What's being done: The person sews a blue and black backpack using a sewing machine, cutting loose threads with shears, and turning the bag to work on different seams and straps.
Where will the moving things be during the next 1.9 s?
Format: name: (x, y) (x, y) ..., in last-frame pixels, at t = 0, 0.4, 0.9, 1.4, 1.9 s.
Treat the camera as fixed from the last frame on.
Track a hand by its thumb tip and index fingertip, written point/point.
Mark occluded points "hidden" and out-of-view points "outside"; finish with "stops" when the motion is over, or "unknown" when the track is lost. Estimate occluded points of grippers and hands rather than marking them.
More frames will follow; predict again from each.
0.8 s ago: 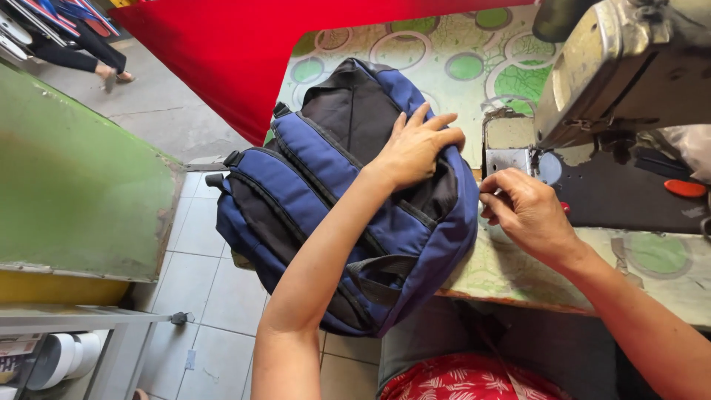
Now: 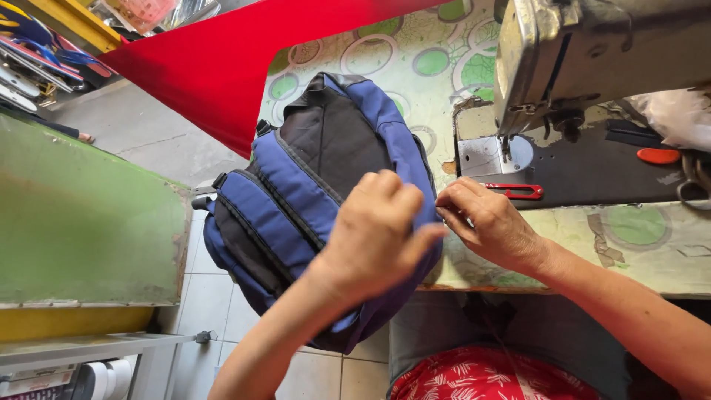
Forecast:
left hand: (445, 230)/(413, 214) (423, 230)/(419, 234) (418, 247)/(413, 254) (425, 261)/(417, 267) (441, 257)/(427, 245)
right hand: (438, 209)/(439, 207) (437, 213)/(442, 213) (421, 168)/(431, 165) (439, 163)/(445, 161) (428, 155)/(435, 157)

